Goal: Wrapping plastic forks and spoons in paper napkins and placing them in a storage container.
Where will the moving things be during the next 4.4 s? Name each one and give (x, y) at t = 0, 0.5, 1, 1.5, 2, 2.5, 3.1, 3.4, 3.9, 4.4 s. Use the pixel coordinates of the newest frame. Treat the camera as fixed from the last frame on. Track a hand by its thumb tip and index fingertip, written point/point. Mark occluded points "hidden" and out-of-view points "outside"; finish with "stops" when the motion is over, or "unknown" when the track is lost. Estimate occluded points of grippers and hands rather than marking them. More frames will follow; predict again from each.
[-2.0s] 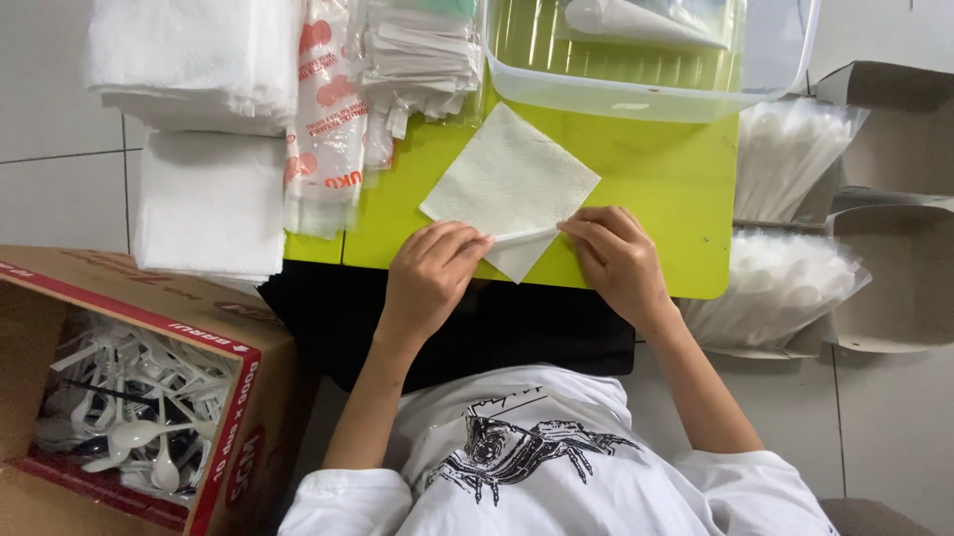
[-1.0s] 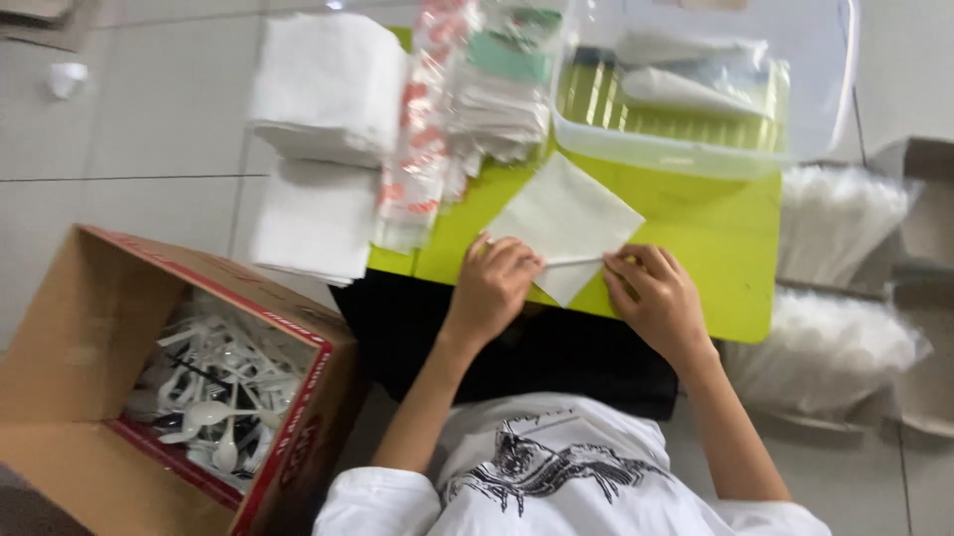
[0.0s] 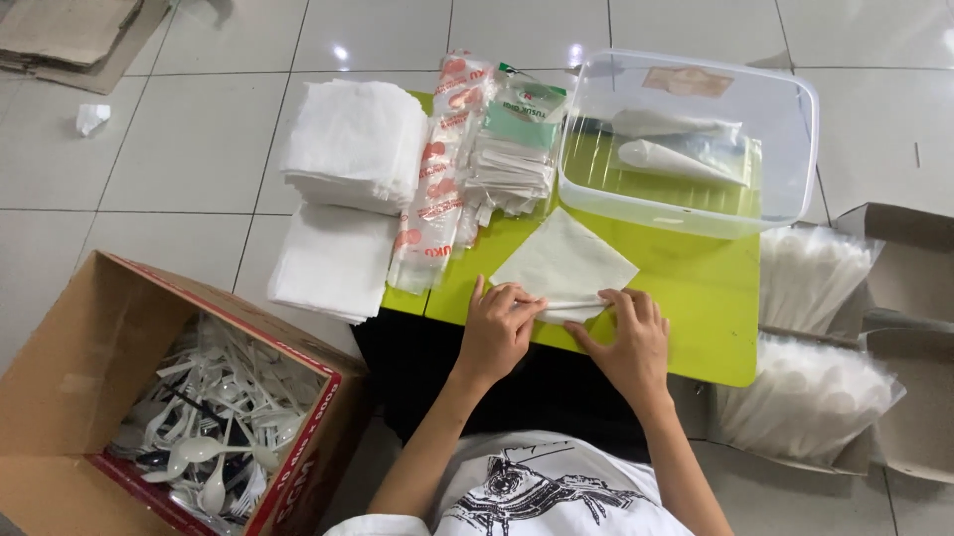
left hand: (533, 310)/(546, 305) (526, 311)/(547, 302) (524, 312)/(541, 303) (520, 314)/(546, 302) (516, 319)/(546, 305) (500, 332)/(511, 308) (507, 316)/(508, 304) (506, 295)/(502, 297) (498, 289)/(501, 286) (511, 292)/(496, 282)
right hand: (567, 327)/(603, 294) (583, 326)/(591, 293) (563, 301)/(562, 284) (565, 294)/(565, 266) (563, 320)/(560, 301) (573, 316)/(565, 308) (584, 303)/(572, 303) (585, 304)/(569, 298) (579, 299)/(566, 290) (577, 298)/(573, 295)

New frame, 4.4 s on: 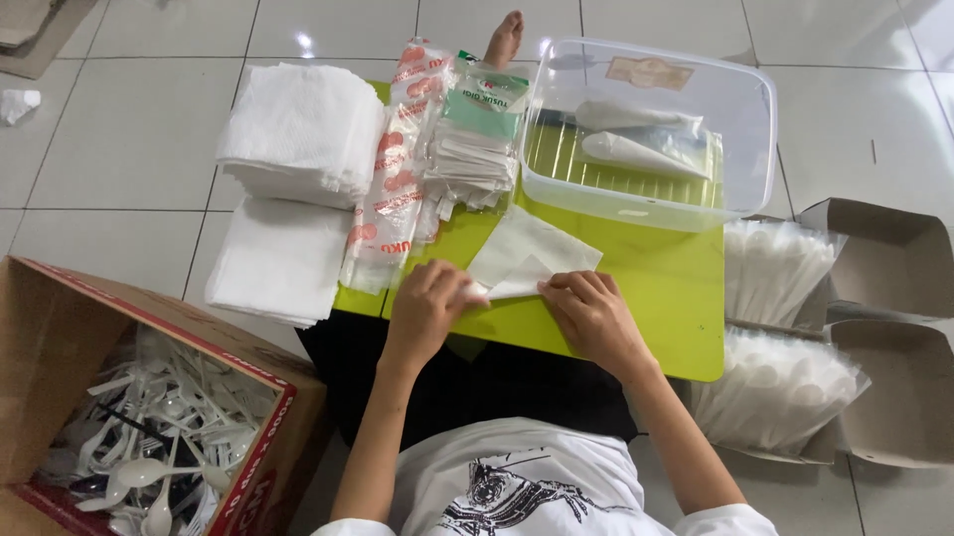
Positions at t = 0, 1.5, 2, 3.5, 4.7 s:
white paper napkin with plastic fork and spoon: (526, 264) (529, 289) (532, 283) (527, 303) (564, 283)
left hand: (480, 294)/(464, 283) (470, 301)/(468, 286) (475, 305)/(480, 294) (462, 308)/(473, 301) (499, 284)/(501, 264)
right hand: (548, 299)/(544, 296) (576, 302)/(566, 294) (579, 304)/(571, 289) (575, 306)/(574, 300) (617, 297)/(620, 286)

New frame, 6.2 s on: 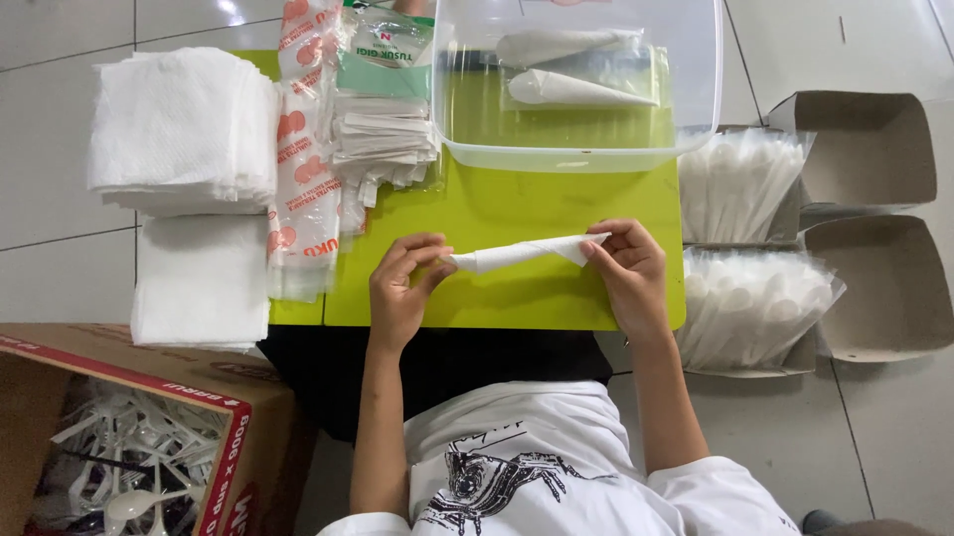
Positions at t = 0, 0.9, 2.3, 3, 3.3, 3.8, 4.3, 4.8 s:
white paper napkin with plastic fork and spoon: (525, 253) (516, 254) (532, 263) (523, 275) (460, 247) (375, 297) (437, 298) (610, 251)
clear plastic sleeve: hidden hidden hidden hidden hidden (290, 264) (288, 301) (479, 402)
left hand: (457, 266)/(452, 250) (461, 285)/(449, 256) (470, 288)/(466, 298) (446, 300)/(450, 302) (376, 280)/(380, 271) (282, 266)/(276, 242) (307, 346)/(303, 327) (461, 371)/(457, 353)
right hand: (584, 245)/(591, 232) (581, 249)/(591, 228) (584, 246)/(603, 228) (593, 269)/(605, 251) (526, 231)/(539, 219) (406, 263)/(415, 247) (468, 251)/(465, 233) (593, 246)/(597, 231)

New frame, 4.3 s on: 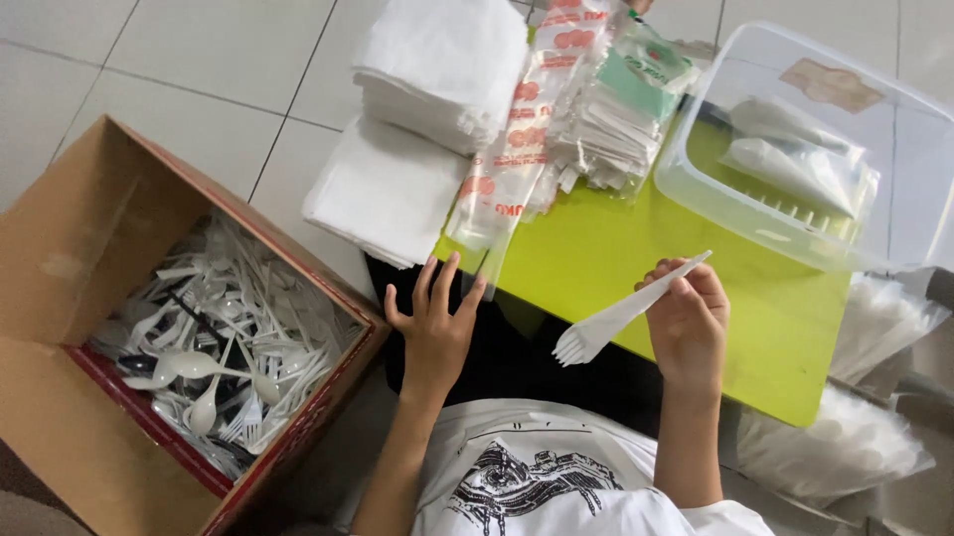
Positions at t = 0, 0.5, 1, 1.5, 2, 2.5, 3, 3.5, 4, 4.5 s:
white paper napkin with plastic fork and spoon: (623, 313) (856, 348) (880, 286) (878, 263) (882, 251) (855, 246) (903, 244) (852, 246) stops
clear plastic sleeve: (480, 253) (683, 427) (683, 332) (673, 334) (677, 328) (689, 333) (684, 328) (686, 334) (690, 332) (663, 329)
left hand: (471, 300)/(487, 283) (672, 391)/(678, 373) (696, 307)/(684, 265) (673, 302)/(665, 272) (679, 306)/(670, 272) (684, 304)/(679, 275) (680, 297)/(668, 283) (685, 299)/(671, 288) (690, 300)/(674, 291) (682, 293)/(674, 288)
right hand: (683, 286)/(684, 269) (834, 336)/(855, 325) (781, 288)/(765, 291) (774, 273)/(762, 283) (773, 266)/(773, 282) (761, 285)/(754, 300) (787, 286)/(763, 272) (755, 295)/(736, 287) (773, 297)/(749, 287) (746, 277)/(741, 296)

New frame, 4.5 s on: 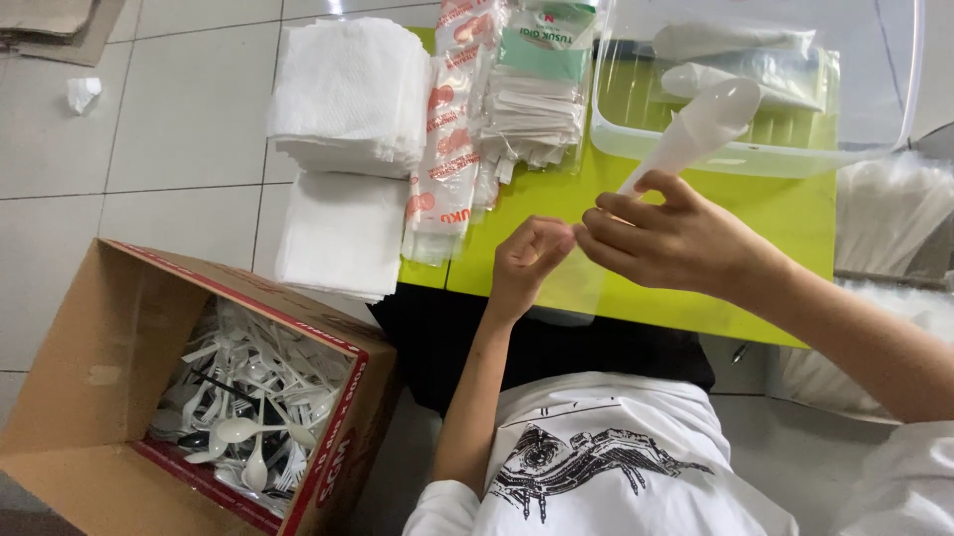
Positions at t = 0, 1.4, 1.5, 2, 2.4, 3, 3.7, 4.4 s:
white paper napkin with plastic fork and spoon: (680, 146) (557, 199) (551, 206) (537, 283) (526, 282) (633, 238) (732, 46) (712, 43)
clear plastic sleeve: (569, 283) (569, 279) (565, 280) (567, 294) (547, 278) (636, 232) (738, 36) (713, 36)
left hand: (575, 242)/(570, 238) (569, 237)/(561, 237) (564, 235)/(557, 236) (523, 217)/(521, 218) (477, 228)/(465, 223) (558, 228)/(551, 185) (651, 3)/outside (626, 29)/(636, 22)
right hand: (593, 215)/(598, 235) (568, 152)/(568, 126) (562, 162)/(562, 146) (531, 217)/(519, 208) (580, 295)/(584, 279) (709, 225)/(701, 209) (800, 39)/(801, 14) (760, 44)/(758, 27)

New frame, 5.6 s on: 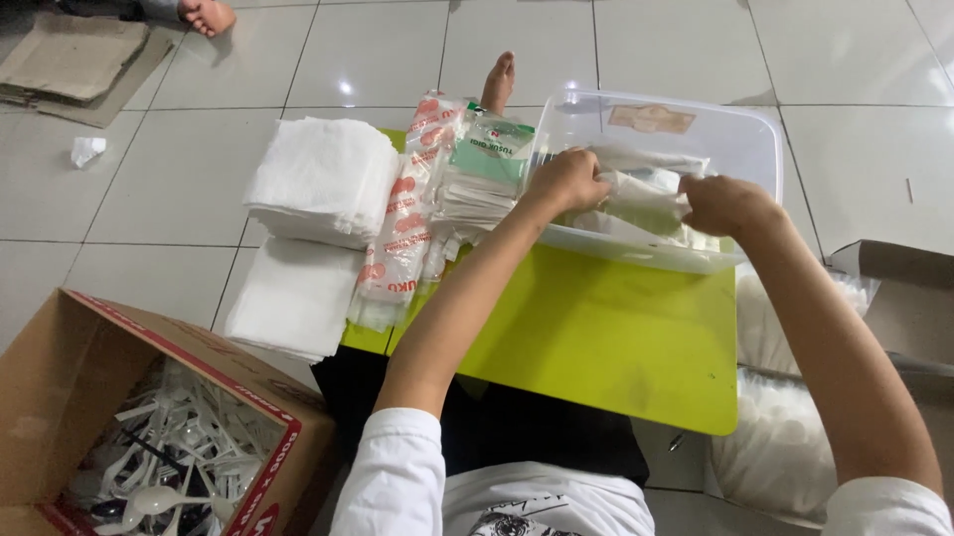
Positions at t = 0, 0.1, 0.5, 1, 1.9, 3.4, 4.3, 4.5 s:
white paper napkin with plastic fork and spoon: (644, 205) (647, 205) (632, 253) hidden hidden hidden hidden hidden
clear plastic sleeve: (644, 201) (647, 200) (631, 250) hidden hidden hidden hidden hidden
white plastic spoon: (167, 499) (167, 499) (167, 499) (168, 501) (171, 504) outside (148, 459) (165, 471)
left hand: (602, 188)/(593, 184) (601, 186)/(592, 177) (574, 209)/(623, 198) outside/(125, 509) (206, 518)/(219, 499) (294, 508)/(296, 501) (148, 472)/(151, 455) (168, 465)/(176, 455)
right hand: (686, 217)/(690, 189) (686, 221)/(689, 196) (664, 201)/(664, 165) (164, 424)/(117, 438) (236, 412)/(215, 414) (236, 416)/(229, 422) (156, 411)/(139, 409) (152, 411)/(149, 413)

